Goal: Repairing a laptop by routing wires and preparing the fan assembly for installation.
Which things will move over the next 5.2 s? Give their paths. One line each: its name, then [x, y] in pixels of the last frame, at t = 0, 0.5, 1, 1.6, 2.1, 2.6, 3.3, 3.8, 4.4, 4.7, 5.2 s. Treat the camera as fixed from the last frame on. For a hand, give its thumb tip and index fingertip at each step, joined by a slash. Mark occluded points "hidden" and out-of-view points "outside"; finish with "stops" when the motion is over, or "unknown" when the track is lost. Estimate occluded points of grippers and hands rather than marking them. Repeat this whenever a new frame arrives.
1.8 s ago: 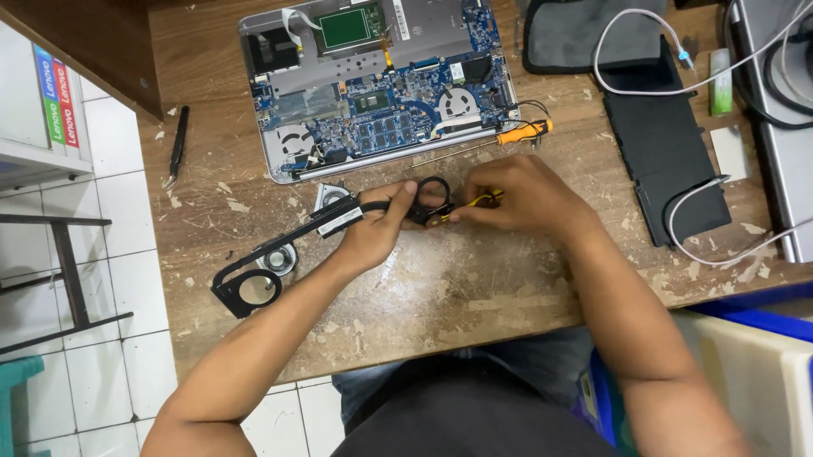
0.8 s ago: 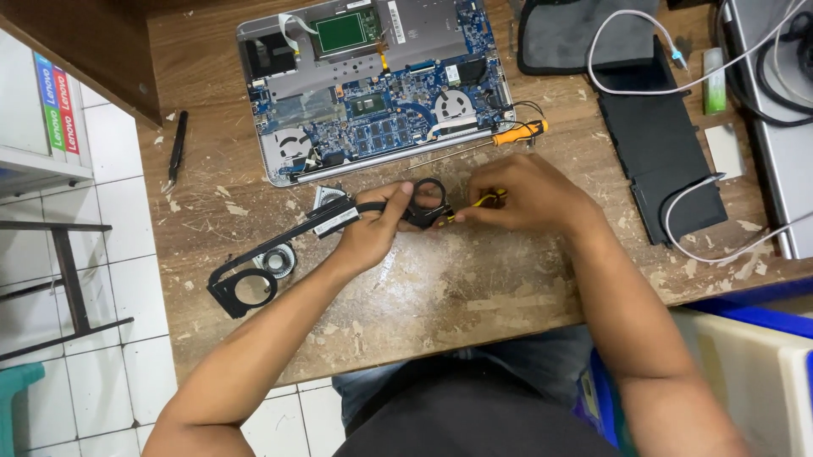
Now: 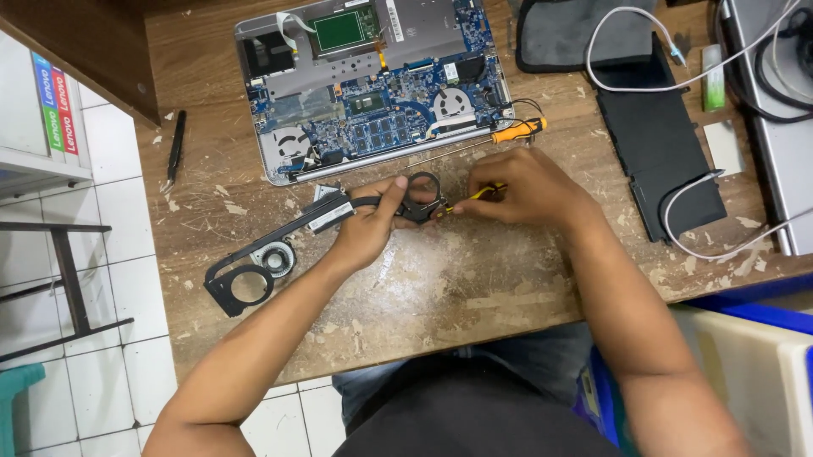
thin yellow hand tool: [486, 189] [490, 184] [499, 180] [492, 185] [480, 194] [480, 191] [467, 197] [470, 196] [457, 204] [460, 202] [471, 196]
left hand: [407, 176]/[428, 181] [399, 175]/[426, 177] [396, 174]/[423, 175] [398, 174]/[421, 177] [401, 176]/[423, 178] [402, 174]/[426, 179] [407, 172]/[430, 183] [424, 190]/[431, 174] [425, 187]/[436, 176] [426, 189]/[436, 178] [420, 185]/[433, 177]
right hand: [457, 209]/[475, 204] [461, 203]/[476, 198] [473, 200]/[485, 196] [461, 203]/[481, 204] [446, 210]/[474, 213] [448, 206]/[475, 211] [428, 213]/[456, 211] [436, 217]/[455, 196] [425, 221]/[450, 206] [430, 219]/[455, 204] [436, 212]/[461, 197]

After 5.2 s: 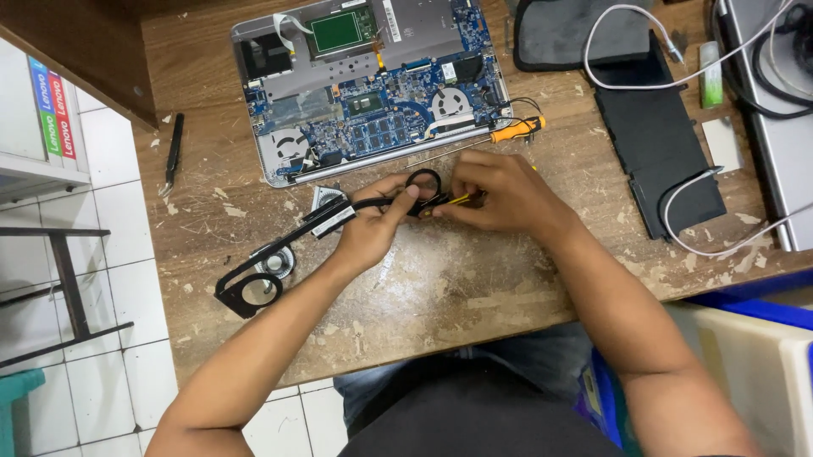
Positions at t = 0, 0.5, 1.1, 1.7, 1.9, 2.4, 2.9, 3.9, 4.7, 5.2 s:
thin yellow hand tool: [471, 196] [469, 201] [469, 206] [487, 190] [486, 185] [488, 192] [475, 197] [479, 194] [474, 199] [486, 177]
right hand: [436, 212]/[461, 197] [437, 215]/[460, 205] [429, 223]/[462, 212] [460, 204]/[486, 199] [459, 196]/[485, 194] [463, 205]/[484, 200] [444, 211]/[470, 205] [446, 209]/[475, 199] [442, 217]/[471, 204] [458, 189]/[484, 183]

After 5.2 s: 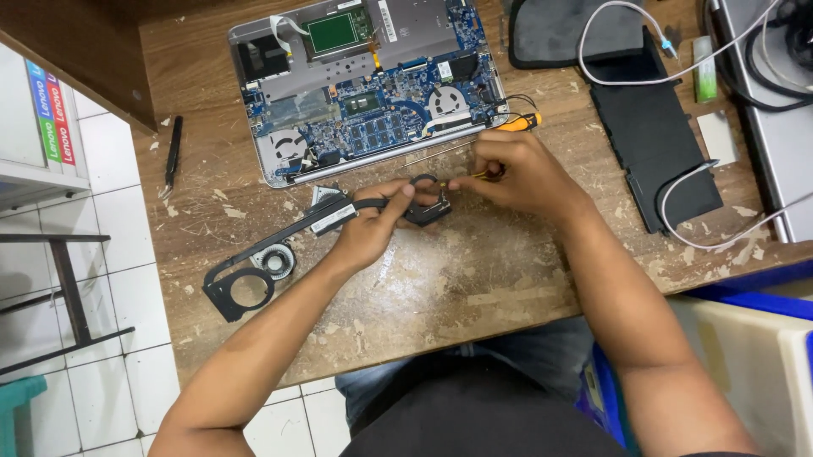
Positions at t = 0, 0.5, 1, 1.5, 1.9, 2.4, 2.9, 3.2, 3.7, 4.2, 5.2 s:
thin yellow hand tool: [484, 174] [473, 181] [476, 201] [474, 179] [482, 178] [469, 195] [474, 173] [479, 178] [467, 200] [482, 194] [458, 200]
left hand: [416, 185]/[435, 182] [401, 188]/[428, 201] [401, 176]/[438, 187] [411, 189]/[430, 196] [386, 175]/[431, 182] [390, 181]/[426, 183] [404, 189]/[427, 193] [393, 176]/[432, 182] [389, 188]/[418, 194] [389, 176]/[426, 182] [392, 186]/[415, 192]
right hand: [456, 186]/[482, 179] [440, 190]/[465, 190] [446, 217]/[475, 205] [443, 184]/[470, 184] [455, 185]/[481, 184] [441, 207]/[467, 199] [446, 181]/[478, 180] [450, 184]/[475, 185] [435, 216]/[465, 205] [456, 210]/[481, 202] [425, 215]/[459, 202]

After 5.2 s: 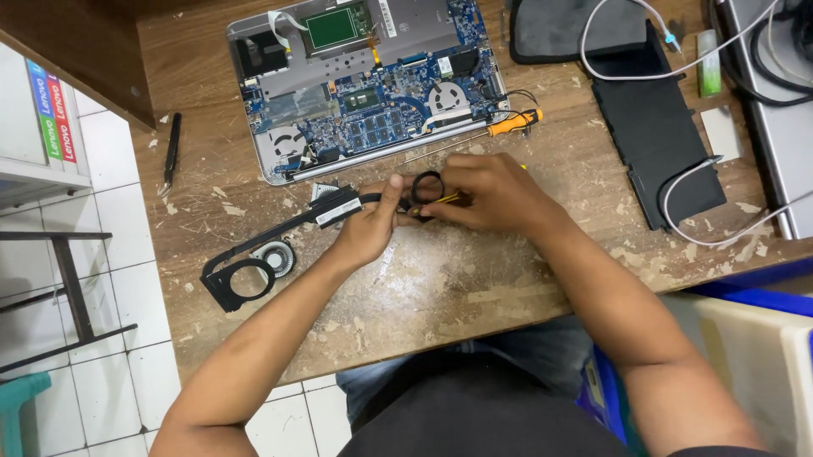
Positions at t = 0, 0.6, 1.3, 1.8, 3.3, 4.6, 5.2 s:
black heatsink and heat pipe assembly: [324, 208] [326, 209] [330, 198] [342, 205] [360, 189] [355, 181] [353, 179]
thin yellow hand tool: [457, 197] [450, 200] [464, 218] [484, 210] [470, 188] [477, 187] [481, 187]
left hand: [390, 183]/[414, 189] [409, 186]/[429, 200] [409, 189]/[432, 171] [393, 212]/[436, 193] [392, 175]/[432, 188] [397, 170]/[429, 180] [385, 171]/[427, 173]
right hand: [424, 212]/[458, 199] [420, 219]/[443, 203] [434, 245]/[416, 225] [455, 244]/[435, 222] [431, 203]/[446, 202] [440, 203]/[458, 203] [445, 206]/[464, 208]

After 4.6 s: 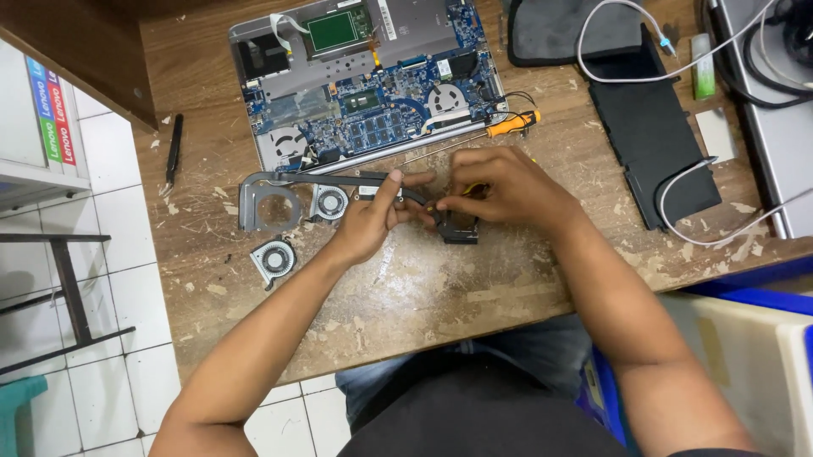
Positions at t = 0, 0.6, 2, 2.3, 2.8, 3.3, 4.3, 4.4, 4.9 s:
black heatsink and heat pipe assembly: [356, 182] [354, 180] [344, 174] [339, 173] [341, 174] [363, 176] [366, 189] [366, 188] [365, 198]
thin yellow hand tool: [476, 188] [481, 188] [474, 201] [471, 200] [469, 197] [462, 195] [454, 197] stops
left hand: [398, 171]/[429, 180] [385, 171]/[427, 174] [368, 161]/[418, 168] [360, 160]/[413, 165] [362, 160]/[418, 169] [387, 184]/[423, 212] [424, 233]/[436, 255] [425, 236]/[441, 250] [435, 225]/[443, 251]
right hand: [440, 203]/[458, 203] [445, 206]/[463, 208] [441, 224]/[465, 214] [436, 218]/[460, 213] [435, 215]/[457, 208] [426, 204]/[455, 201] [418, 202]/[443, 203] stops

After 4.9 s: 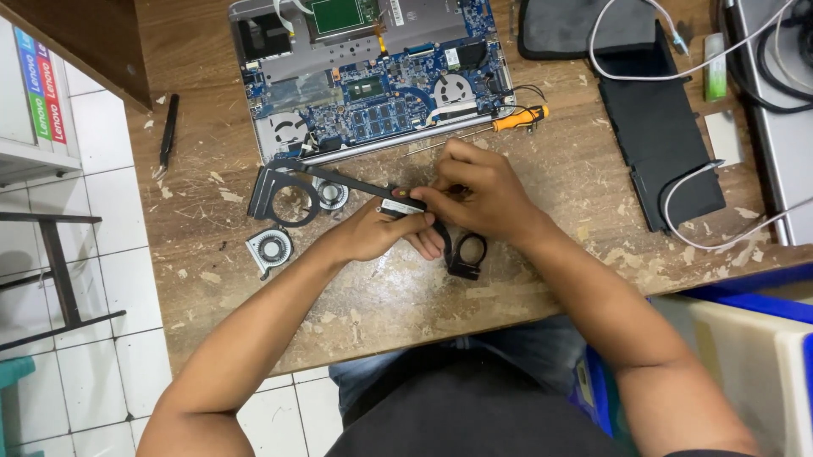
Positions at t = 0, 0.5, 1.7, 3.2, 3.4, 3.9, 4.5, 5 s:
black heatsink and heat pipe assembly: [366, 188] [365, 187] [362, 184] [375, 204] [372, 204] [366, 194] [371, 199] [375, 200]
thin yellow hand tool: [455, 188] [460, 186] [473, 173] [453, 190] [466, 182] [489, 175] [462, 184] [447, 189]
left hand: [438, 219]/[444, 245] [432, 202]/[443, 233] [411, 187]/[449, 196] [429, 208]/[453, 241] [430, 208]/[459, 233] [415, 196]/[454, 208] [440, 213]/[458, 224] [451, 212]/[449, 220]
right hand: [416, 191]/[445, 195] [421, 190]/[455, 192] [443, 171]/[464, 178] [413, 198]/[430, 199] [435, 190]/[448, 192] [452, 185]/[470, 183] [426, 190]/[442, 192] [416, 190]/[430, 194]

